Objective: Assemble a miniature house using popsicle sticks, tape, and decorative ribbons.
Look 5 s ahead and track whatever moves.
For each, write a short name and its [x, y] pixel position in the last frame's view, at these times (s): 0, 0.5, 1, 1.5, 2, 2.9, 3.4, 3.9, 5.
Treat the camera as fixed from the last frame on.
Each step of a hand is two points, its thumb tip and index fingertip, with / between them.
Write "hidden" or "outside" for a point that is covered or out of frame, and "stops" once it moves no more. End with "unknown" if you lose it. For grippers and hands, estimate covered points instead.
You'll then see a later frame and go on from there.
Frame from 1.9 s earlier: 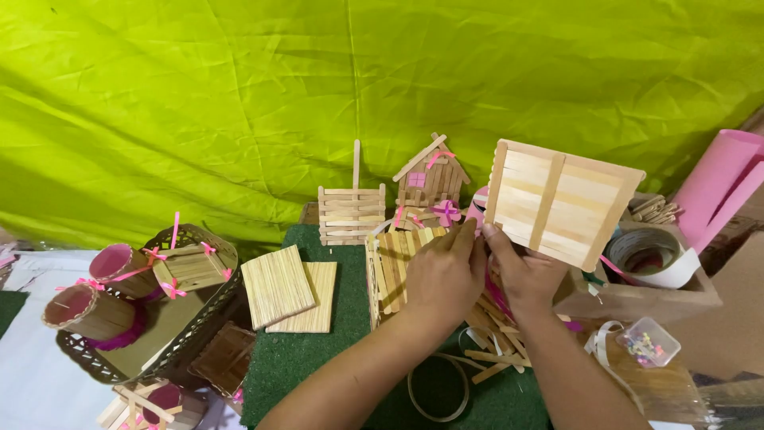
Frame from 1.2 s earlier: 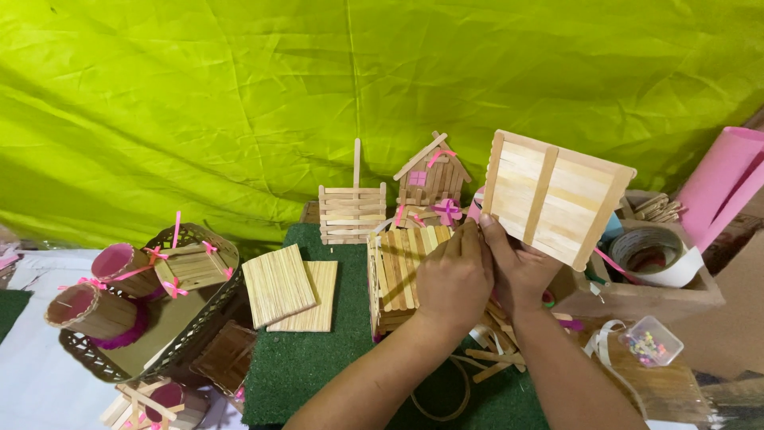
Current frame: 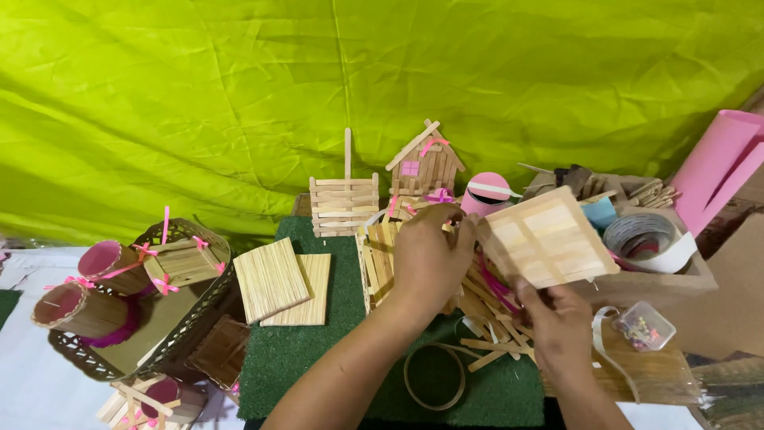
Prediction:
flat popsicle stick panel with cross braces: [547, 238] [525, 287] [500, 277] [493, 280] [497, 285] stops
box-shaped popsicle stick house: [389, 259] [389, 259] [389, 259] [389, 259] [389, 259] [401, 260] [401, 262] [391, 270] [362, 281]
left hand: [467, 220]/[464, 220] [469, 215]/[456, 221] [469, 223]/[463, 218] [470, 222]/[453, 215] [479, 293]/[461, 259] [365, 312]/[345, 261] [372, 309]/[346, 257] [383, 315]/[340, 265] [373, 322]/[358, 282]
right hand: [516, 282]/[515, 293] [514, 334]/[512, 340] [502, 319]/[501, 328] [502, 318]/[505, 329] [452, 304]/[463, 260] [438, 306]/[455, 330] [429, 303]/[450, 329] [471, 317]/[492, 290] [375, 322]/[375, 312]

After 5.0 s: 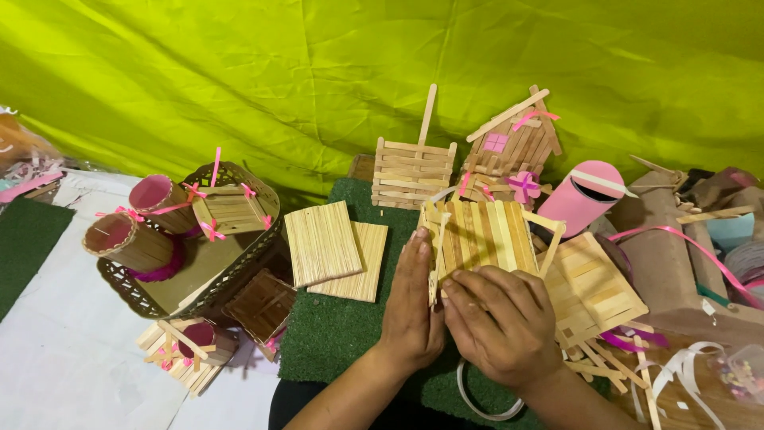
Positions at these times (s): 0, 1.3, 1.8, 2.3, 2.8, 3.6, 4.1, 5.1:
left hand: [433, 294]/[428, 249] [440, 310]/[430, 271] [428, 300]/[435, 271] [430, 299]/[435, 269] [430, 298]/[434, 270] [426, 297]/[433, 268] [427, 298]/[431, 269] [441, 295]/[433, 270]

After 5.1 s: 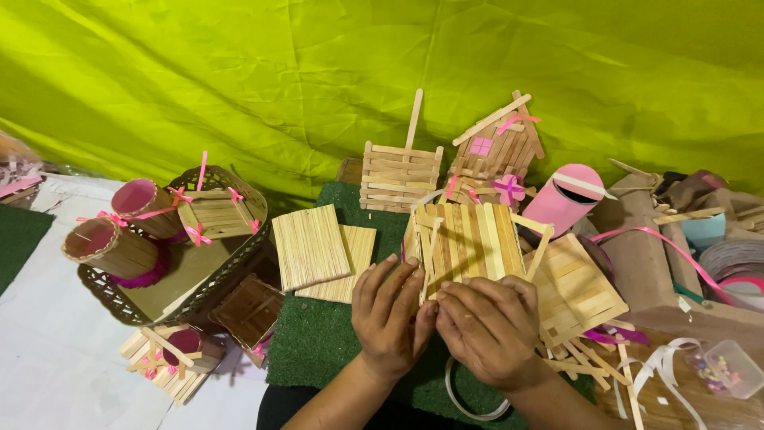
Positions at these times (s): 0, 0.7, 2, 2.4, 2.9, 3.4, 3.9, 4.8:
right hand: [436, 299]/[441, 295] [440, 299]/[443, 297] [441, 292]/[441, 288] [442, 295]/[437, 290] [444, 296]/[437, 290] [447, 297]/[435, 290] [447, 299]/[436, 292] [522, 312]/[531, 285]

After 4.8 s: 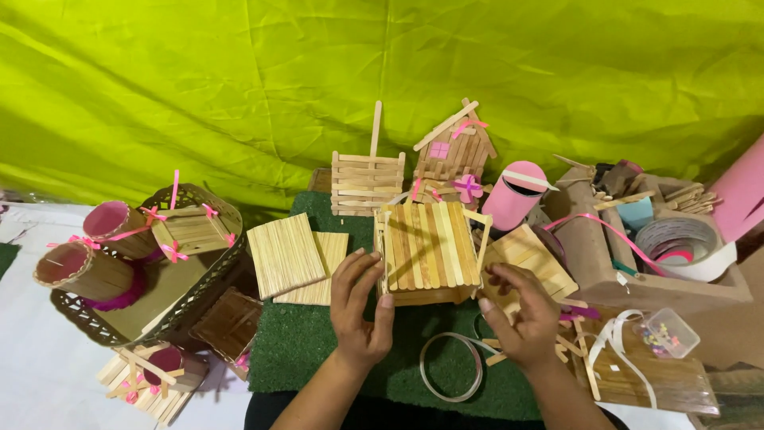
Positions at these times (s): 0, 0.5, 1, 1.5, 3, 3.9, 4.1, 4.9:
left hand: [384, 296]/[383, 267] [387, 296]/[379, 262] [390, 298]/[389, 267] [394, 298]/[393, 270] [374, 296]/[370, 262] [399, 244]/[388, 201] [397, 244]/[388, 203] [391, 240]/[384, 199]
right hand: [485, 299]/[491, 273] [463, 292]/[471, 296] [465, 292]/[476, 291] [415, 296]/[409, 288] [511, 247]/[512, 235] [464, 230]/[475, 206] [460, 226]/[459, 194] [460, 225]/[454, 194]

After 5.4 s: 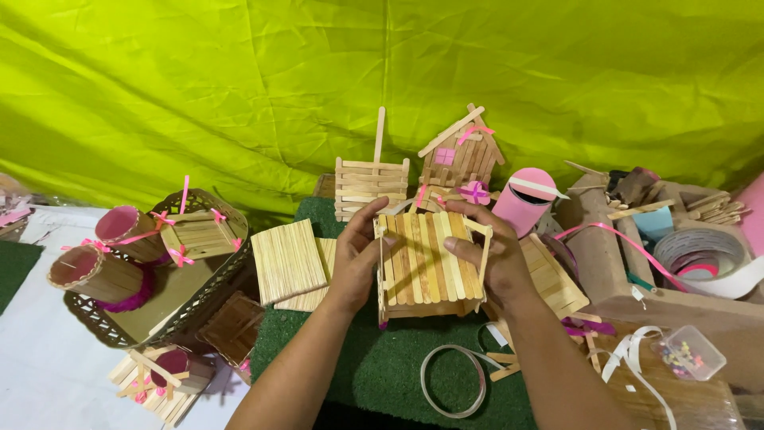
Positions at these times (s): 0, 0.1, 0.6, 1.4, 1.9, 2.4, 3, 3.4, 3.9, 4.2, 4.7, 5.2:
left hand: [393, 240]/[386, 199] [393, 239]/[387, 200] [419, 238]/[413, 208] [359, 216]/[390, 193] [413, 234]/[410, 237] [407, 234]/[403, 236] [434, 239]/[422, 236] [432, 238]/[421, 236] [441, 235]/[424, 236] [443, 232]/[426, 234] [433, 225]/[425, 225] [361, 170]/[363, 159]

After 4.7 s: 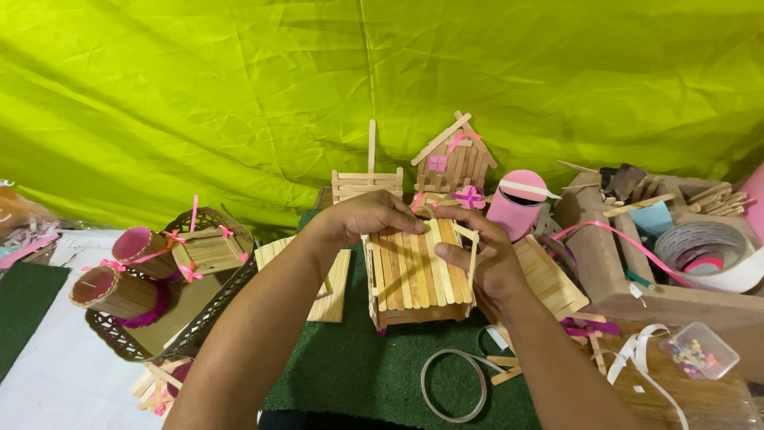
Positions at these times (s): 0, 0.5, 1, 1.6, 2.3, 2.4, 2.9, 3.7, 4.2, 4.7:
left hand: [424, 232]/[418, 232] [348, 182]/[352, 171] [387, 318]/[354, 281] [376, 306]/[359, 282] [382, 305]/[365, 279] [380, 305]/[364, 281] [385, 308]/[361, 279] [381, 318]/[374, 277] [380, 318]/[369, 275] [375, 314]/[368, 278]
right hand: [434, 244]/[441, 207] [440, 242]/[444, 207] [443, 243]/[437, 211] [493, 279]/[492, 249] [453, 306]/[471, 291] [455, 305]/[472, 288] [454, 303]/[466, 283] [461, 299]/[461, 288] [462, 300]/[469, 283] [458, 307]/[478, 282]

